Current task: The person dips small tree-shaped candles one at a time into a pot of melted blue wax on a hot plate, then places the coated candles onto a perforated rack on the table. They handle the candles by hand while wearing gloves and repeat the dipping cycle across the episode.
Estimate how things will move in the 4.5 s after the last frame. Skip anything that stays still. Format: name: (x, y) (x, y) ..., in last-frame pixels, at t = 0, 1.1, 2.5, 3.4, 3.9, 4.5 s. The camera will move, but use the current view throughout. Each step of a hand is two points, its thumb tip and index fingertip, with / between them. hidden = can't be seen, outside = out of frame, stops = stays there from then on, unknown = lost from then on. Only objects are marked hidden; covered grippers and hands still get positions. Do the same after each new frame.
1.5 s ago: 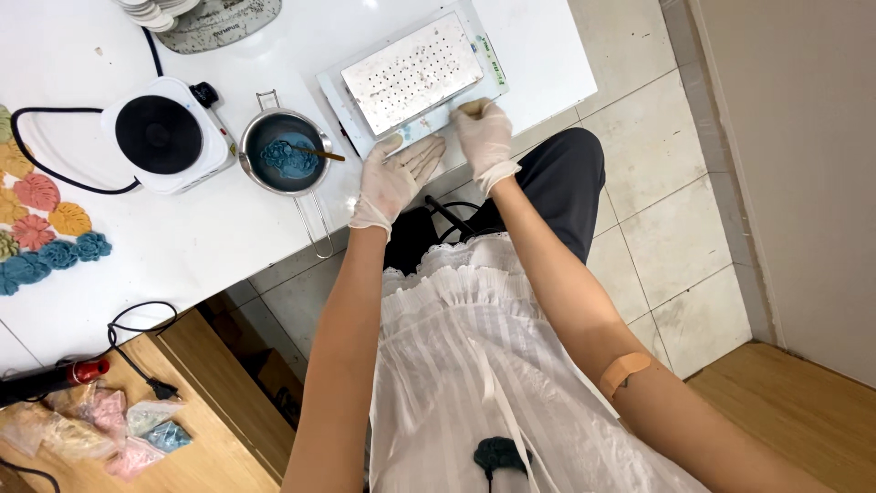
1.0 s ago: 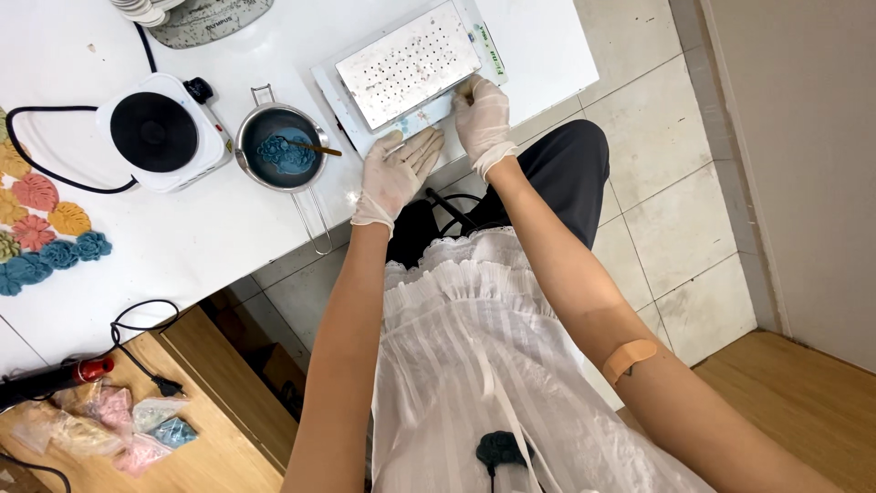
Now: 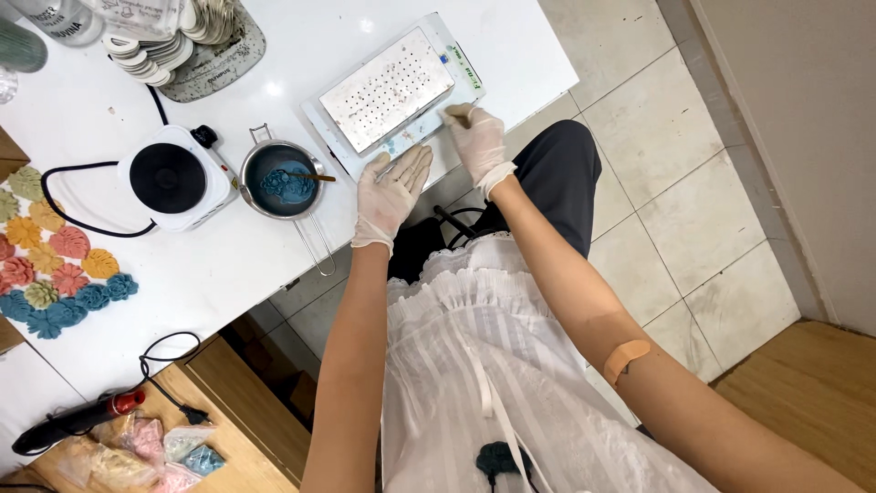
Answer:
small thin scraper blade: (446, 115) (411, 143) (394, 152) (391, 149) (390, 147) (385, 156)
left hand: (385, 155)/(420, 148) (385, 157)/(415, 152) (358, 164)/(394, 165) (348, 157)/(388, 163) (344, 156)/(400, 169) (347, 156)/(400, 168)
right hand: (442, 116)/(446, 111) (415, 142)/(417, 140) (396, 151)/(400, 153) (394, 155)/(399, 154) (393, 154)/(396, 152) (386, 160)/(388, 158)

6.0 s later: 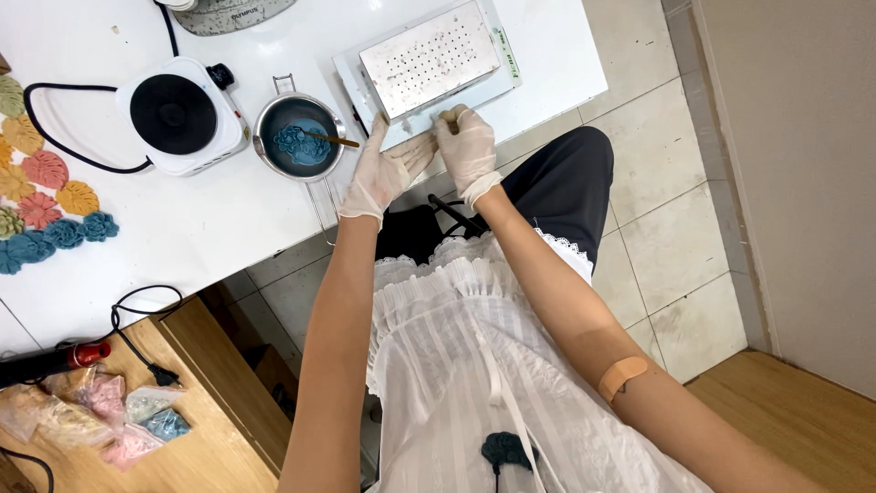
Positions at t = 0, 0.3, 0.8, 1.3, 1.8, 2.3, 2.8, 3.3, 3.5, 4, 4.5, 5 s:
small thin scraper blade: (438, 118) (449, 111) (422, 119) (420, 120) (404, 134) (412, 136) (427, 136) (434, 132) (441, 131) (434, 128) (352, 153) (292, 151)
left hand: (376, 113)/(427, 137) (378, 112)/(429, 138) (380, 115)/(411, 127) (365, 113)/(412, 137) (367, 114)/(408, 137) (365, 115)/(419, 143) (397, 129)/(422, 140) (410, 128)/(424, 139) (410, 125)/(423, 139) (355, 115)/(373, 129) (240, 117)/(284, 143) (230, 123)/(280, 134)
right hand: (435, 116)/(442, 120) (448, 111)/(454, 112) (422, 127)/(425, 122) (423, 127)/(425, 120) (412, 141)/(410, 128) (424, 139)/(423, 129) (437, 141)/(438, 130) (445, 138)/(446, 127) (451, 138)/(454, 126) (445, 131)/(445, 121) (362, 153)/(363, 143) (301, 149)/(307, 147)

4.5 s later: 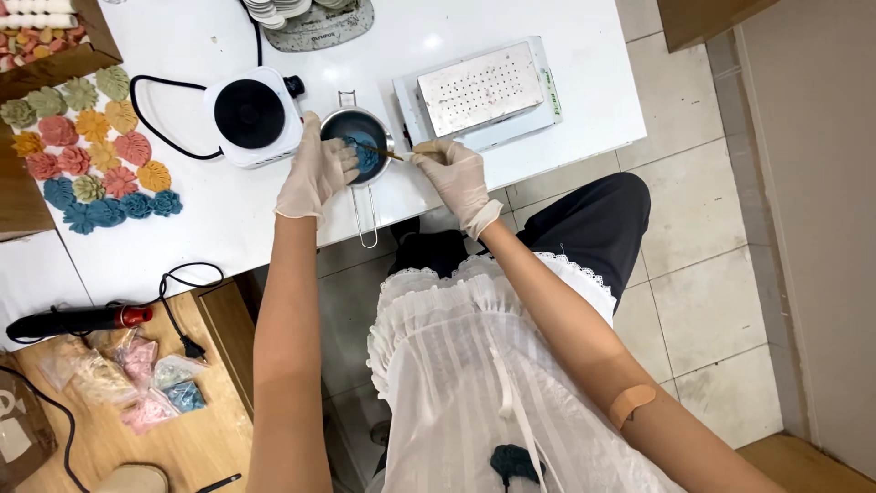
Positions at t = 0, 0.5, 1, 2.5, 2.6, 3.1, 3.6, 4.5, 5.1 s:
small thin scraper blade: (405, 156) (351, 149) (347, 144) (358, 143) (362, 143) (373, 148) (563, 113) (479, 128) (499, 124)
left hand: (310, 114)/(341, 144) (302, 118)/(340, 135) (312, 120)/(354, 150) (358, 154)/(357, 145) (348, 156)/(345, 141) (360, 145)/(358, 145) (405, 139)/(394, 125) (432, 128)/(472, 152) (443, 123)/(491, 142)
right hand: (415, 157)/(417, 148) (359, 148)/(364, 148) (356, 142)/(361, 140) (366, 141)/(372, 138) (368, 144)/(376, 139) (381, 152)/(381, 142) (563, 115)/(568, 116) (478, 133)/(480, 130) (501, 124)/(508, 119)

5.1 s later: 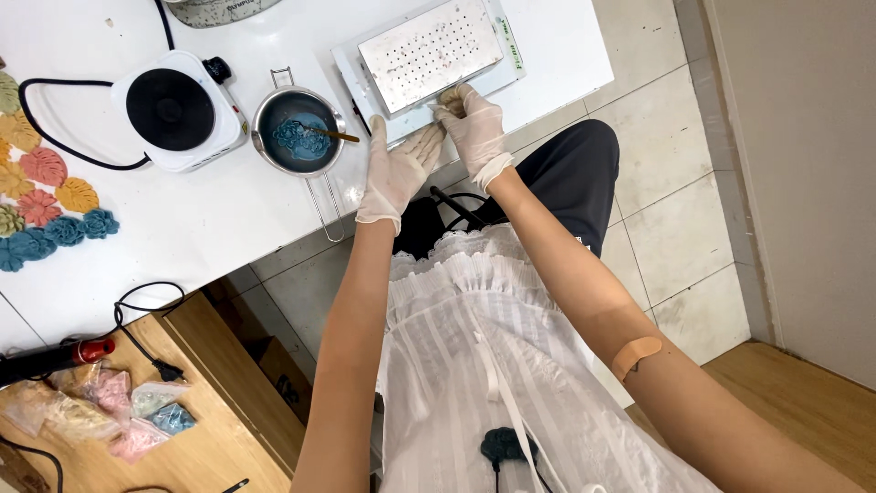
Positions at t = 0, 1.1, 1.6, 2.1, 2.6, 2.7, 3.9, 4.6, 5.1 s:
small thin scraper blade: (434, 108) (279, 132) (301, 131) hidden hidden hidden (438, 109) (432, 110) (419, 113)
left hand: (374, 115)/(432, 125) (282, 141)/(279, 130) (267, 119)/(242, 96) (256, 77)/(248, 70) (216, 107)/(263, 77) (230, 95)/(245, 82) (388, 130)/(418, 138) stops
right hand: (435, 108)/(443, 101) (291, 126)/(281, 119) (305, 130)/(313, 122) (306, 211)/(308, 194) (304, 254)/(305, 244) (305, 253)/(305, 244) (440, 114)/(444, 110) (433, 113)/(438, 111) (421, 117)/(425, 116)

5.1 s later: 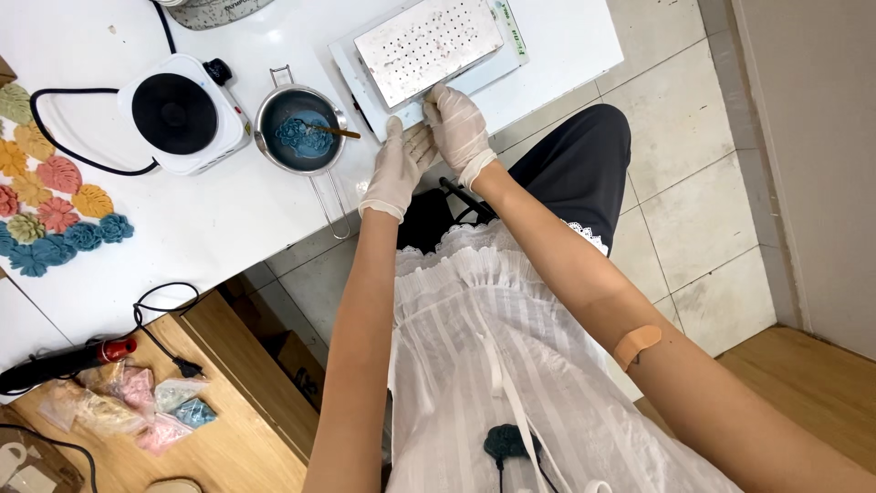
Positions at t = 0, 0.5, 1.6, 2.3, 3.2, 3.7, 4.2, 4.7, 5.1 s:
small thin scraper blade: (424, 101) (442, 94) (434, 103) (433, 101) (476, 79) (424, 125) (380, 137) (517, 35) (472, 82)
left hand: (391, 117)/(424, 124) (394, 116)/(427, 123) (396, 115)/(427, 120) (396, 117)/(427, 122) (388, 116)/(431, 127) (399, 117)/(426, 126) (342, 149)/(351, 155) (316, 129)/(308, 133) (346, 115)/(381, 137)
right hand: (426, 106)/(430, 104) (442, 97)/(449, 98) (435, 101)/(441, 104) (434, 102)/(438, 105) (480, 81)/(486, 79) (436, 145)/(430, 132) (394, 151)/(386, 141) (521, 39)/(530, 34) (470, 86)/(474, 91)

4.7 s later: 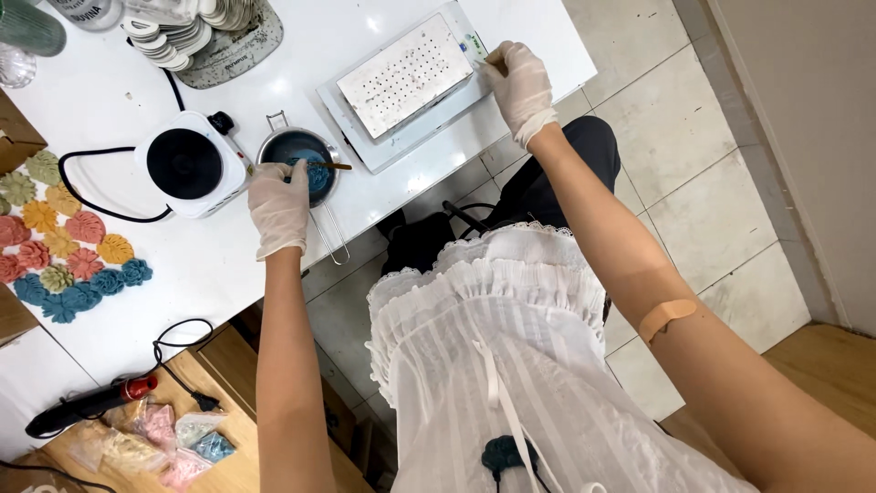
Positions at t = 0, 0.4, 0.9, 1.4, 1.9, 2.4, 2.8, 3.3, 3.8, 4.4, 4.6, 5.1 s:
small thin scraper blade: (480, 63) (444, 110) (399, 145) (390, 149) (399, 151) (380, 161) (378, 177) (390, 171) (395, 165) (287, 164) (285, 168) (292, 166)
left hand: (301, 168)/(294, 172) (326, 152)/(363, 169) (344, 150)/(403, 167) (359, 151)/(409, 164) (356, 153)/(405, 166) (358, 151)/(403, 162) (354, 154)/(404, 172) (352, 155)/(406, 171) (366, 162)/(392, 167) (297, 189)/(277, 158) (295, 177)/(282, 169) (301, 177)/(289, 167)
right hand: (485, 67)/(493, 61) (443, 113)/(447, 117) (401, 148)/(407, 149) (392, 154)/(396, 153) (400, 152)/(405, 153) (381, 163)/(385, 162) (383, 179)/(382, 174) (397, 175)/(399, 168) (406, 171)/(406, 162) (299, 166)/(290, 157) (293, 170)/(292, 162) (301, 170)/(297, 161)

